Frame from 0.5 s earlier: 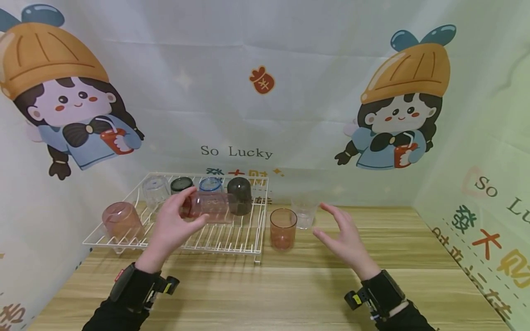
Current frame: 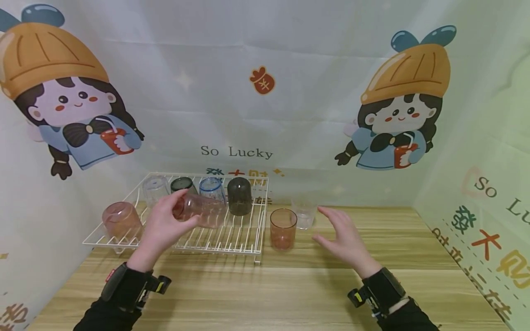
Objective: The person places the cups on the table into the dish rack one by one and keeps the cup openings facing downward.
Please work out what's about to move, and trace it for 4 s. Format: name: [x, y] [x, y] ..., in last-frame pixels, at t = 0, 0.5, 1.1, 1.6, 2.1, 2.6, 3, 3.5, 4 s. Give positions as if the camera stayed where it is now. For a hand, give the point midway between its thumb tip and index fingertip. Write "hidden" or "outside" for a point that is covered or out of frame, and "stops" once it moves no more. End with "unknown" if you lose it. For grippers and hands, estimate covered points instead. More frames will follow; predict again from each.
translucent pink cup: [200, 211] [191, 213] [183, 215] [175, 218] [169, 220] [165, 221] [163, 223] stops
left hand: [192, 201] [186, 201] [181, 203] [174, 205] [173, 206] [172, 207] [169, 212] [168, 212] [165, 206]
right hand: [307, 218] [304, 219] [300, 220] [297, 219] [290, 218] [287, 217] [285, 217] [283, 217] unknown

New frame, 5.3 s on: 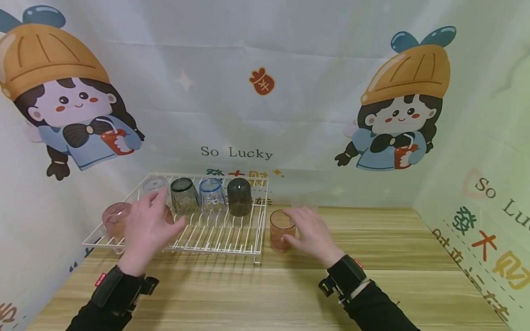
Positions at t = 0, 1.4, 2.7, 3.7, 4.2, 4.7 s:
translucent pink cup: [282, 230] [282, 230] [294, 224] [292, 216] [290, 213] [289, 208]
left hand: [177, 203] [202, 212] [218, 216] [232, 218] [240, 217] [246, 213]
right hand: [276, 219] [273, 226] [288, 221] [288, 216] stops

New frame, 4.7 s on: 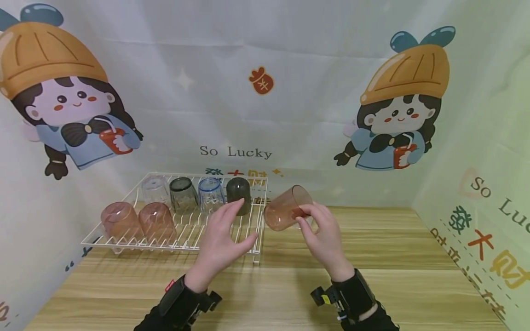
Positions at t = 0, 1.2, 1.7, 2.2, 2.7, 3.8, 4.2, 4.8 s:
translucent pink cup: [288, 208] [285, 199] [281, 200] [282, 200] [281, 201] [271, 205] [266, 207] [258, 209]
left hand: [246, 213] [253, 205] [255, 203] [258, 202] [258, 203] [248, 202] [244, 203] [239, 203]
right hand: [287, 211] [291, 205] [291, 205] [293, 205] [291, 207] [299, 204] stops

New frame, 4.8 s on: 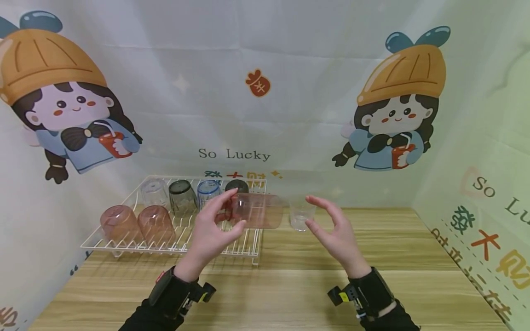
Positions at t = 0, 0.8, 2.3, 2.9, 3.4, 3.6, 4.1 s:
translucent pink cup: [256, 211] [236, 211] [207, 217] [200, 220] [198, 222] [197, 224] [197, 227]
left hand: [237, 204] [223, 203] [200, 203] [195, 206] [196, 208] stops

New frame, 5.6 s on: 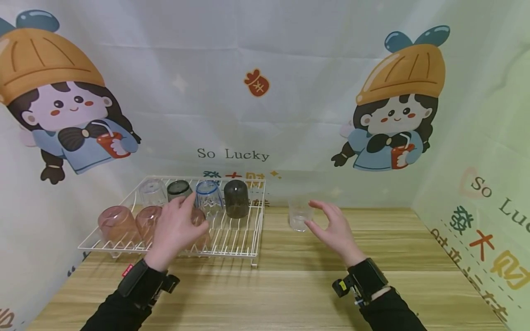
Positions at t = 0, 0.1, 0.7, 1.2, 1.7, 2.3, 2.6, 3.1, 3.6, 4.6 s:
left hand: [199, 204] [200, 203] [207, 204] [212, 207] [218, 211] [225, 217] [227, 219] [233, 221] [239, 223] [248, 225]

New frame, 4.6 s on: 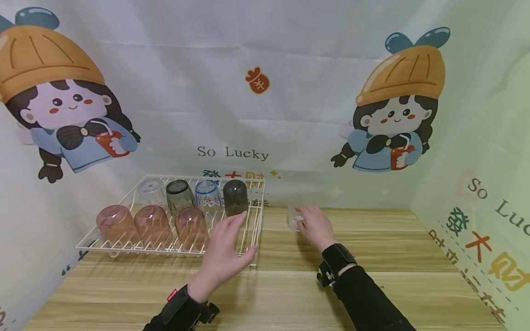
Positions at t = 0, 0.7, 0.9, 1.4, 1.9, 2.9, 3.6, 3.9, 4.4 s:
clear colorless cup: [298, 216] [298, 216] [299, 217] [302, 218] [302, 218] [298, 207] [296, 203] [295, 201] [290, 201]
left hand: [247, 225] [249, 223] [249, 222] [252, 216] [253, 213] [256, 209] [259, 206] stops
right hand: [289, 211] [290, 209] [291, 210] [295, 212] [298, 213] [299, 208] stops

